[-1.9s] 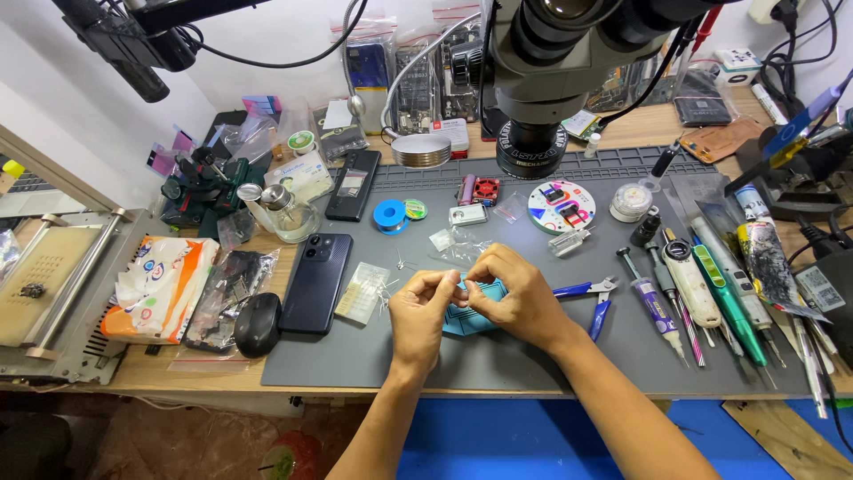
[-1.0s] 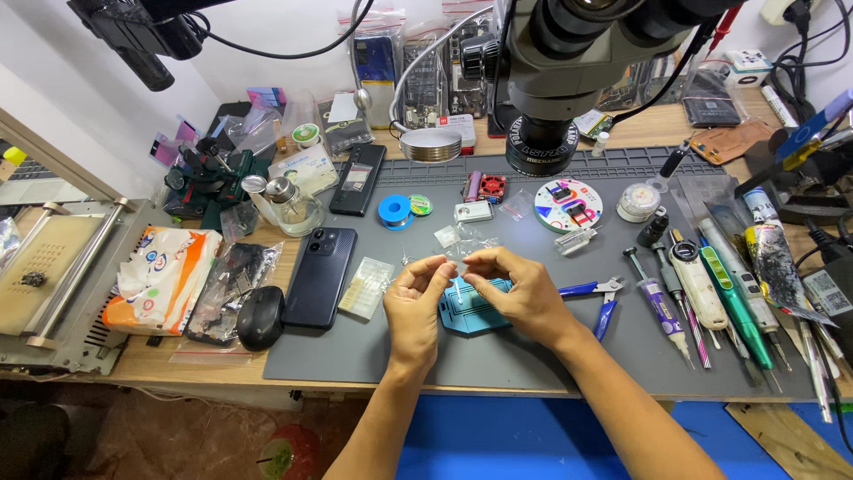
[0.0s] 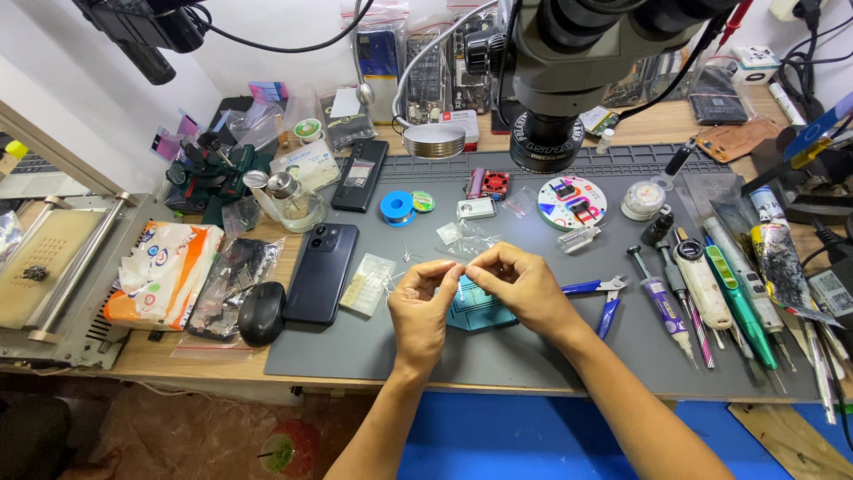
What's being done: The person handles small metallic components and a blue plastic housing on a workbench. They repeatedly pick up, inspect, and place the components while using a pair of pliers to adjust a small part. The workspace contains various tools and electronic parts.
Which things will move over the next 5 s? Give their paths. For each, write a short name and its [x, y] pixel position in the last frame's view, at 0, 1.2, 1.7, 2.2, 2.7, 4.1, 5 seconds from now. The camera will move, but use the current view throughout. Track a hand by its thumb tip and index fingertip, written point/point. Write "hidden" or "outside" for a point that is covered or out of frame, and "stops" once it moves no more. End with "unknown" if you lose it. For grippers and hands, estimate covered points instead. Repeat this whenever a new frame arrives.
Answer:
small clear LED with wire legs: [464, 267] [463, 272] [460, 273] [458, 270] [486, 243] [480, 248] [489, 242]
small clear LED with wire legs: hidden hidden hidden hidden [451, 281] [467, 272] [452, 238]
left hand: [461, 270]/[454, 263] [459, 268]/[450, 267] [452, 264]/[442, 267] [448, 262]/[438, 265] [444, 259]/[441, 259] [460, 269]/[468, 264] [442, 234]/[448, 227]
right hand: [470, 273]/[469, 270] [469, 278]/[468, 274] [467, 279]/[461, 274] [465, 278]/[462, 267] [489, 247]/[487, 243] [485, 250]/[486, 243] [497, 241]/[497, 239]

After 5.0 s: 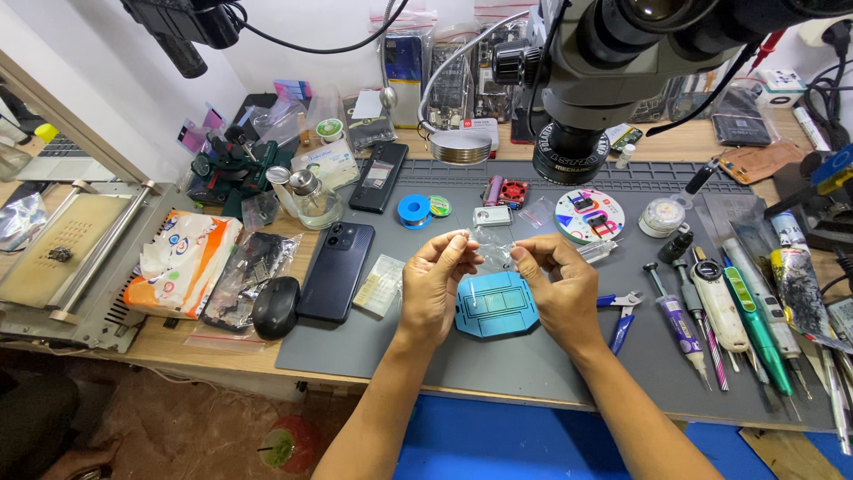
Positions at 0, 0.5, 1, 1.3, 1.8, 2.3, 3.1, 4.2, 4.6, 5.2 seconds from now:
small clear LED with wire legs: [471, 244] [472, 255] [471, 281] [484, 263] [497, 270] [489, 289] [475, 289] stops
left hand: [461, 240]/[467, 233] [465, 247]/[471, 240] [467, 252]/[469, 245] [490, 264]/[483, 257] [503, 274]/[497, 267] [487, 267]/[497, 263] [478, 259]/[476, 252] stops

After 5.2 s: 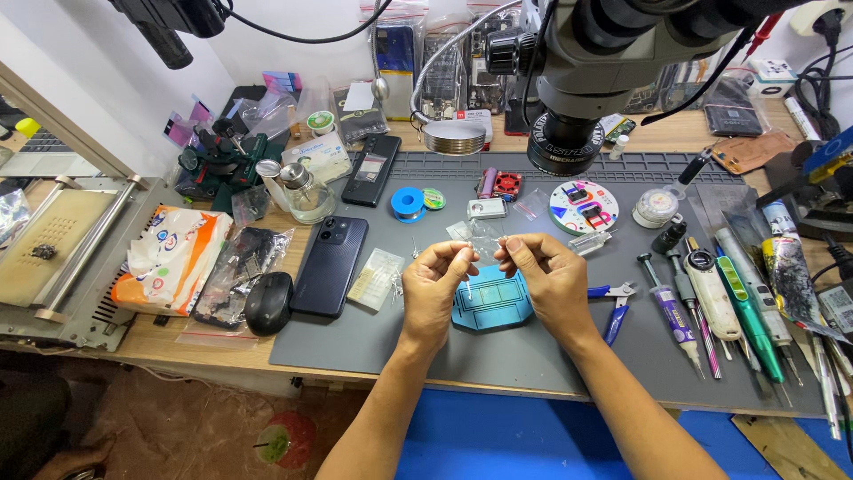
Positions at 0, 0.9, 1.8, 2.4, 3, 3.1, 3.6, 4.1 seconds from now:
small clear LED with wire legs: [497, 243] [486, 254] [483, 255] [476, 262] [495, 254] [498, 256] [498, 251] [495, 233]
left hand: [471, 252]/[469, 243] [482, 260]/[479, 254] [483, 259]/[480, 255] [475, 260]/[474, 257] [497, 269]/[490, 252] [502, 271]/[498, 253] [484, 259]/[484, 248] [487, 246]/[487, 229]
right hand: [512, 239]/[500, 241] [490, 255]/[490, 248] [483, 260]/[485, 256] [481, 265]/[476, 258] [505, 247]/[501, 244] [504, 244]/[501, 243] [509, 243]/[506, 244] [508, 232]/[508, 228]

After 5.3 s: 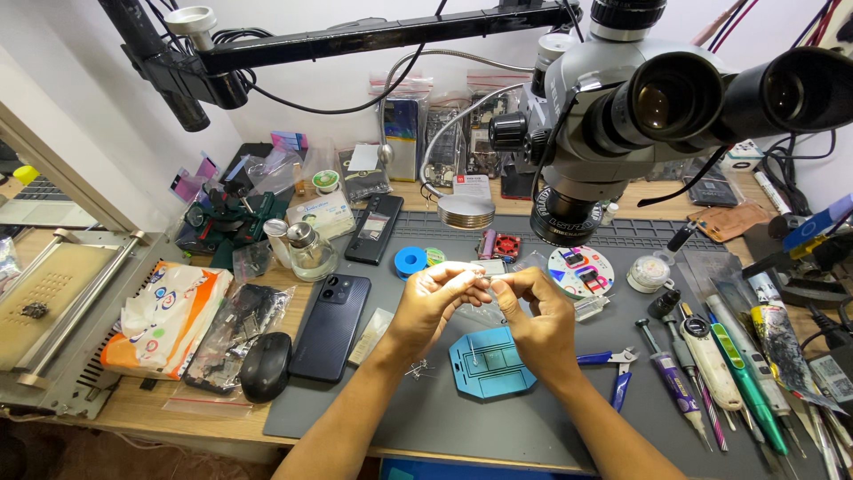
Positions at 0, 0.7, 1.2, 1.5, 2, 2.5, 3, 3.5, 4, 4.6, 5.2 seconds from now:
left hand: [472, 276]/[483, 267] [470, 275]/[480, 268] [471, 275]/[480, 267] [471, 277]/[481, 267] [470, 277]/[480, 268] [471, 279]/[481, 268] [471, 278]/[480, 264] [484, 290]/[482, 275] [485, 288]/[483, 272] [479, 279]/[482, 272] [471, 271]/[477, 273]

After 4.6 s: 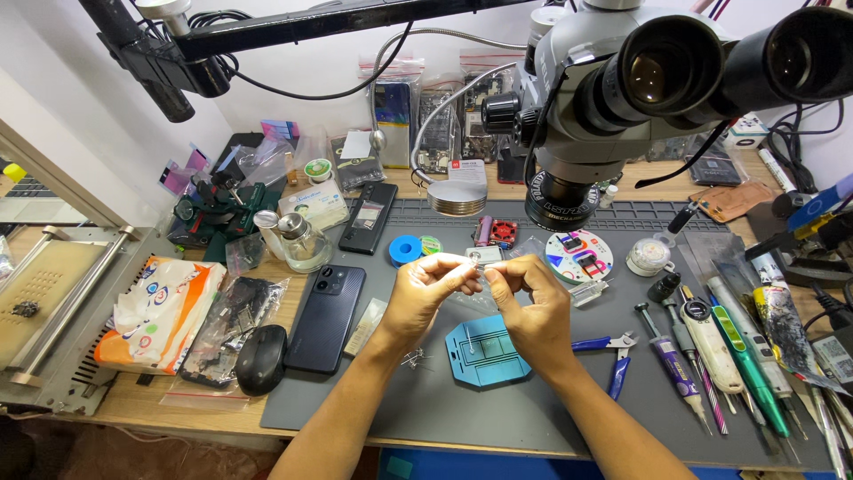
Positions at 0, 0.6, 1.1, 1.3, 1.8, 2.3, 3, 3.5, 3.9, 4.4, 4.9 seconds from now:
small clear LED with wire legs: [481, 268] [482, 267] [480, 269] [481, 269] [482, 271] [482, 270] [484, 275] [486, 280] [485, 282] [480, 278] [491, 287]
left hand: [473, 267]/[476, 260] [465, 259]/[471, 261] [468, 263]/[471, 262] [472, 265]/[474, 262] [477, 269]/[478, 267] [474, 269]/[479, 262] [475, 272]/[478, 269] [478, 280]/[479, 274] [477, 281]/[483, 279] [474, 274]/[479, 276] [482, 280]/[487, 283]
right hand: [490, 270]/[492, 270] [496, 268]/[496, 269] [493, 269]/[491, 271] [491, 272]/[487, 274] [488, 271]/[486, 276] [489, 273]/[488, 278] [493, 277]/[491, 280] [488, 283]/[491, 283] [496, 284]/[497, 287] [515, 266]/[510, 259] [513, 290]/[501, 288]

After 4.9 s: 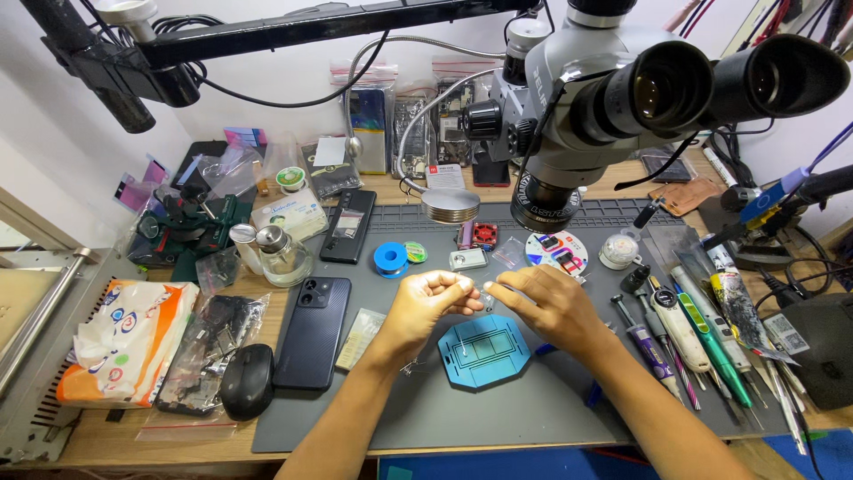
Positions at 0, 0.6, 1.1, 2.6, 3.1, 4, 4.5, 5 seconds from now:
small clear LED with wire legs: [481, 288] [481, 284] [473, 277] [517, 330] [576, 402] [608, 389] [596, 367] [579, 375]
left hand: [471, 282]/[475, 284] [465, 272]/[469, 272] [457, 267]/[462, 266] [501, 324]/[508, 337] [559, 398]/[566, 406] [617, 396]/[619, 396] [574, 373]/[577, 366] [571, 375]/[573, 372]
right hand: [503, 291]/[492, 289] [502, 296]/[493, 287] [493, 296]/[485, 284] [558, 342]/[530, 331] [609, 410]/[597, 403] [605, 396]/[610, 413] [612, 382]/[618, 371] [582, 378]/[585, 379]

